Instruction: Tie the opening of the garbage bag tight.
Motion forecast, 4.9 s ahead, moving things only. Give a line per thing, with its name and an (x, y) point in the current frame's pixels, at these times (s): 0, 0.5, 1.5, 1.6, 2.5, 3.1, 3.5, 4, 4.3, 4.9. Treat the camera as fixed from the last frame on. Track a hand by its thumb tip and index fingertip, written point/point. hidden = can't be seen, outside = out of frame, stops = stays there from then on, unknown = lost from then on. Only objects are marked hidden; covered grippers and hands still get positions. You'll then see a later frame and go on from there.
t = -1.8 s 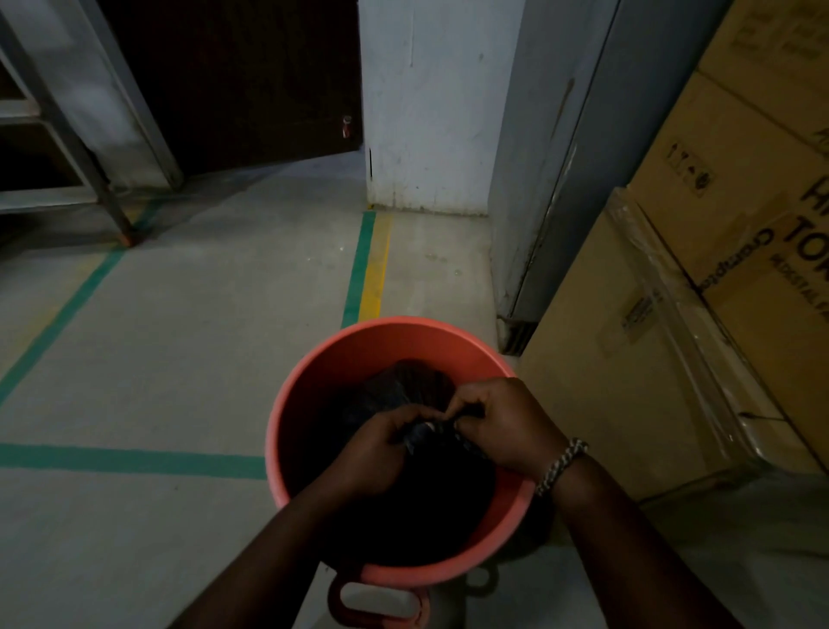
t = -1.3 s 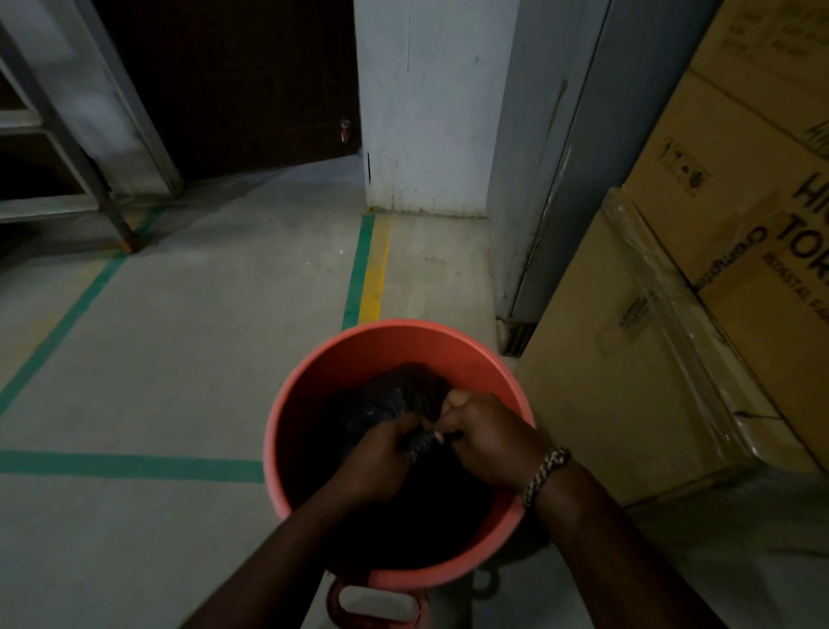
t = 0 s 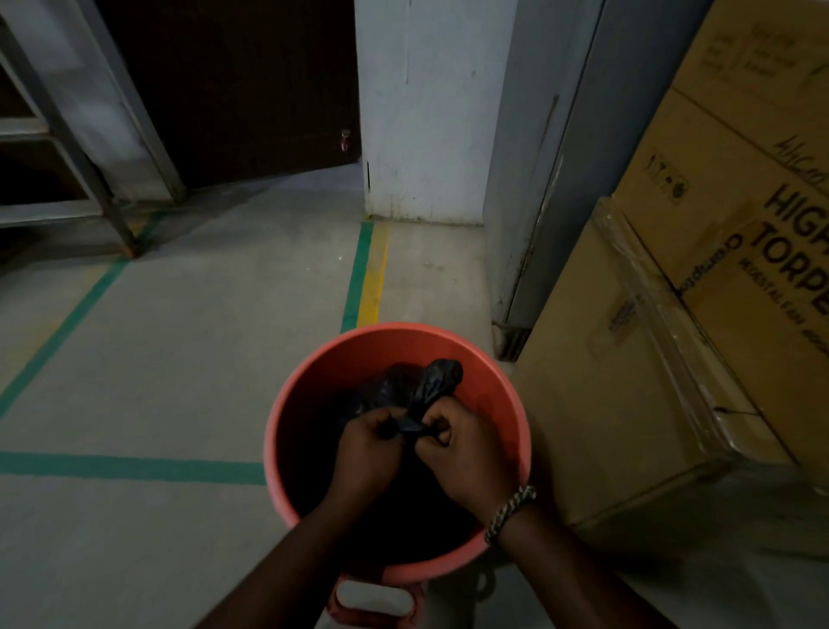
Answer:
left hand: (400, 440)/(417, 426) (401, 449)/(421, 435) (411, 440)/(420, 439) (415, 439)/(415, 443) (420, 419)/(399, 444) (406, 413)/(396, 438) (407, 422)/(407, 418) (411, 476)/(406, 390) (371, 458)/(381, 404) (362, 444)/(369, 448)
right hand: (424, 441)/(428, 434) (433, 438)/(435, 430) (421, 438)/(422, 438) (424, 432)/(423, 430) (422, 434)/(436, 444) (425, 435)/(424, 439) (426, 422)/(428, 430) (451, 422)/(437, 407) (433, 503)/(429, 416) (450, 457)/(436, 451)

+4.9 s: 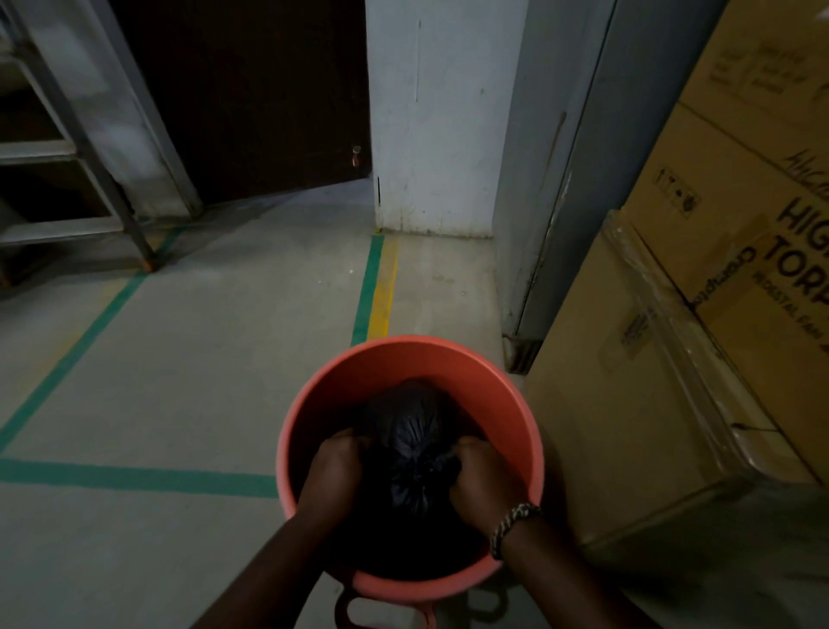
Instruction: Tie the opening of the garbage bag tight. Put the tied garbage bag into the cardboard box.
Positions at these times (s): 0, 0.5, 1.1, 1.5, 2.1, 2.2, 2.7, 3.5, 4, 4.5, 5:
filled black garbage bag: (409, 482) (410, 462) (435, 282) hidden hidden hidden hidden hidden hidden hidden hidden
left hand: (373, 458)/(379, 461) (369, 422)/(382, 399) (343, 228)/(362, 192) unknown
right hand: (461, 472)/(446, 465) (468, 424)/(453, 421) (535, 207)/(516, 219) unknown

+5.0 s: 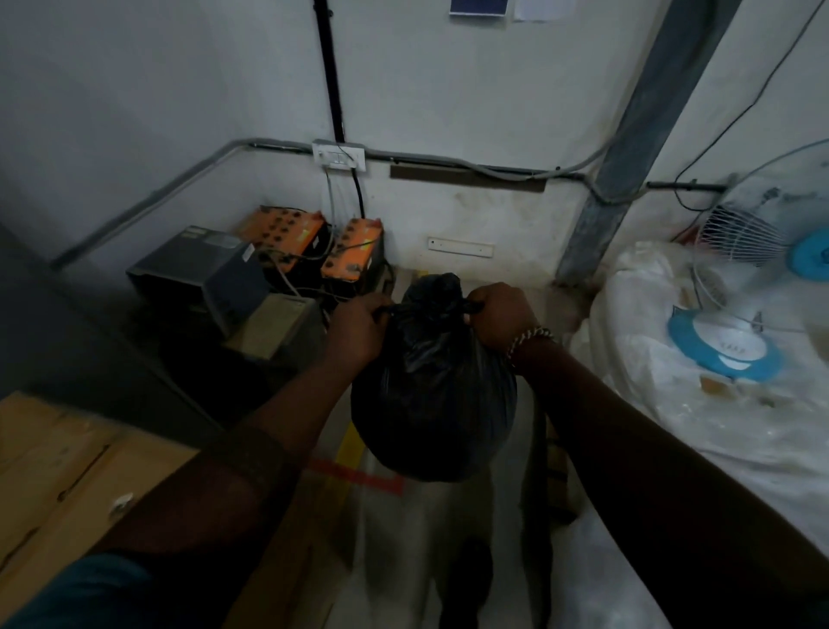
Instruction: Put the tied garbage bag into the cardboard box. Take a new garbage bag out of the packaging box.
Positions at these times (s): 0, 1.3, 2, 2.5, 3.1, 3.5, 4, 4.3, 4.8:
filled black garbage bag: (433, 386) (470, 298) (465, 301) (462, 310) (455, 329) (457, 328) (454, 354) (454, 354) hidden
left hand: (382, 311)/(395, 308) (456, 229)/(452, 243) (450, 234)/(444, 246) (447, 249)/(446, 253) (451, 268)/(447, 260) (453, 265)/(449, 255) (432, 270)/(418, 260) (377, 287)/(368, 283) (238, 387)/(194, 380)
right hand: (468, 316)/(472, 313) (499, 245)/(502, 250) (491, 240)/(492, 245) (487, 251)/(491, 257) (481, 260)/(480, 257) (469, 260)/(469, 255) (444, 263)/(443, 257) (389, 283)/(383, 273) (236, 389)/(214, 371)

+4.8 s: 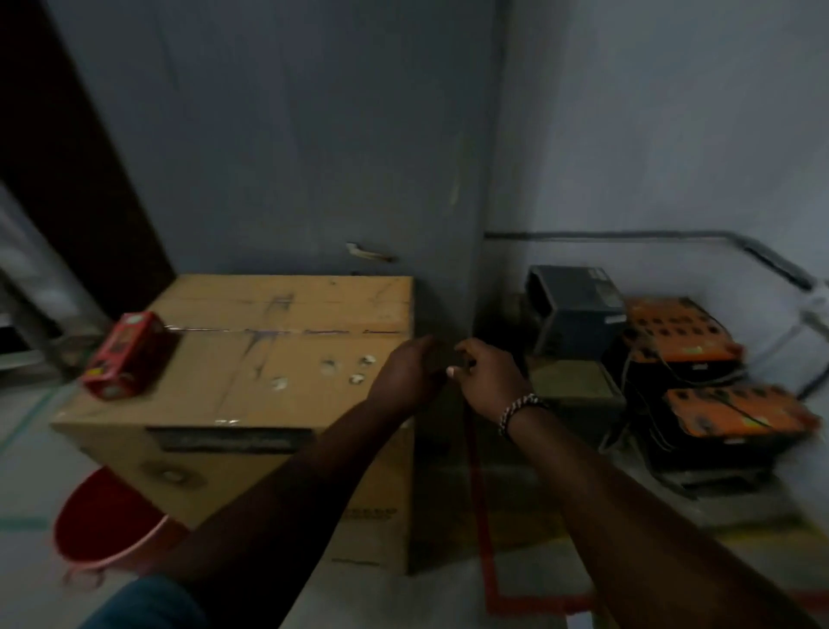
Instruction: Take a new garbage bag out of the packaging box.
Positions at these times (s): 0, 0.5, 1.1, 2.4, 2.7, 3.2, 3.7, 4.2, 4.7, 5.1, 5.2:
red packaging box: (126, 354) (126, 354) (123, 355) (146, 329) (145, 325) (149, 319) (151, 326) (150, 325) (123, 297) (136, 320) (136, 325)
left hand: (440, 371)/(432, 343) (194, 356)/(189, 323) (54, 361)/(65, 334) (69, 345)/(72, 297) (75, 340)/(72, 296) (86, 331)/(83, 287) (74, 303)/(90, 274) (68, 300)/(82, 274) (79, 316)/(80, 276) (52, 289)/(50, 251) (46, 284)/(55, 255)
right hand: (438, 371)/(445, 350) (190, 350)/(205, 325) (61, 348)/(68, 326) (79, 311)/(102, 297) (80, 312)/(87, 294) (90, 310)/(88, 288) (86, 272)/(99, 253) (88, 278)/(104, 253) (108, 316)/(107, 286) (86, 276)/(97, 265) (84, 274)/(94, 263)

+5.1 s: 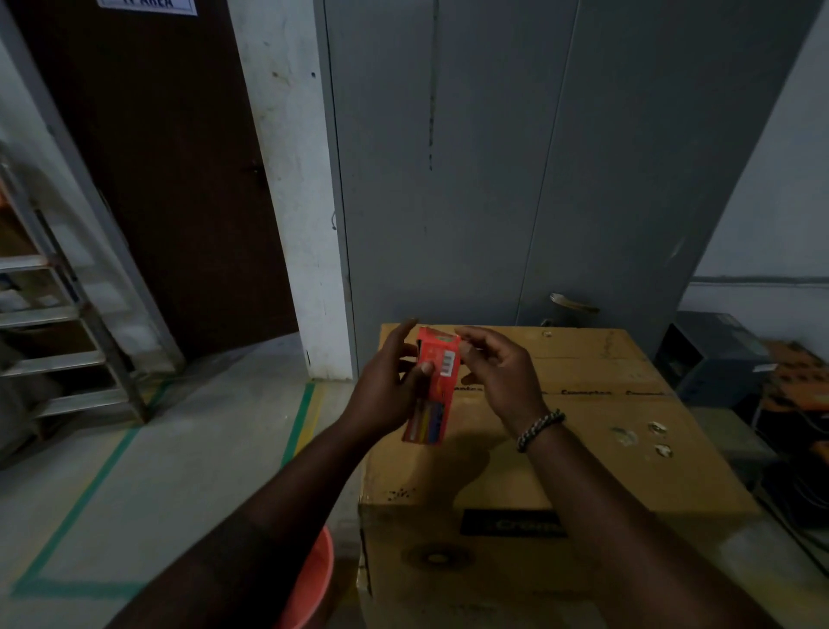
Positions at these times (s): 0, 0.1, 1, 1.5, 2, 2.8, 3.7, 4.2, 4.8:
left hand: (432, 360)/(415, 317) (431, 354)/(417, 320) (422, 354)/(420, 326) (426, 381)/(416, 338) (408, 390)/(417, 363) (411, 368)/(417, 363) (410, 363)/(415, 351) (406, 371)/(426, 358) (409, 376)/(414, 358)
right hand: (463, 346)/(460, 332) (462, 343)/(458, 330) (460, 338)/(450, 325) (459, 354)/(444, 340) (438, 382)/(438, 353) (450, 376)/(451, 358) (439, 385)/(435, 353) (443, 374)/(446, 363) (450, 379)/(434, 364)

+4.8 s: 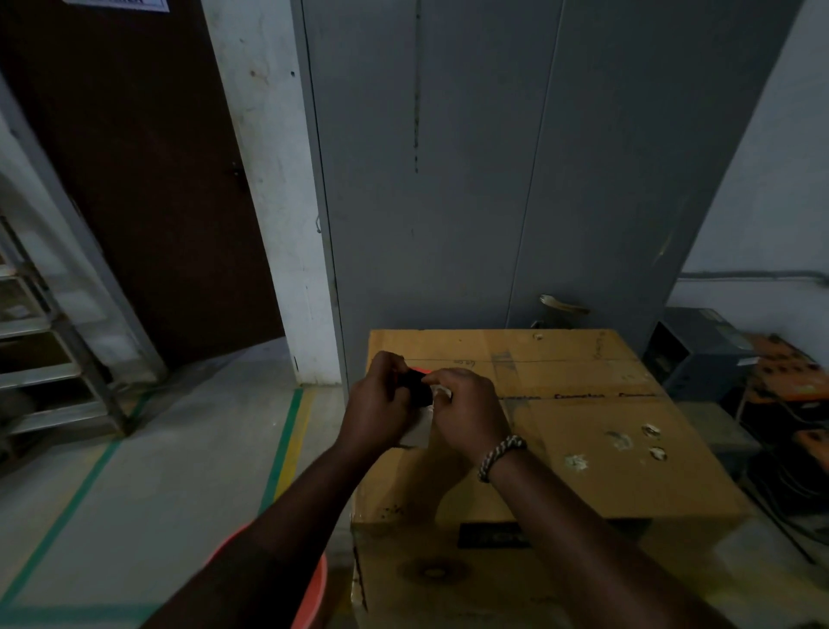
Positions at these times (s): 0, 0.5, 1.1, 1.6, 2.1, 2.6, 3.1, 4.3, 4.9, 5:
red packaging box: (417, 399) (417, 398) (409, 395) (415, 409) (416, 430) (420, 453) (419, 474) stops
new folded black garbage bag: (417, 388) (417, 382) (422, 387) (415, 393) (420, 396) (429, 385) (422, 385) (387, 386) (393, 449) (391, 457)
left hand: (401, 389)/(405, 370) (395, 385)/(404, 367) (418, 412)/(410, 371) (424, 410)/(415, 374) (420, 416)/(411, 377) (418, 452)/(416, 393) (368, 401)/(377, 394) (370, 350)/(384, 347) (369, 326)/(408, 347) (381, 332)/(418, 353)
right hand: (443, 391)/(426, 375) (438, 385)/(428, 369) (436, 385)/(429, 382) (434, 390)/(425, 387) (445, 364)/(443, 366) (470, 349)/(467, 354) (461, 345)/(461, 351) (397, 419)/(400, 376) (410, 372)/(417, 327) (403, 366)/(418, 306)

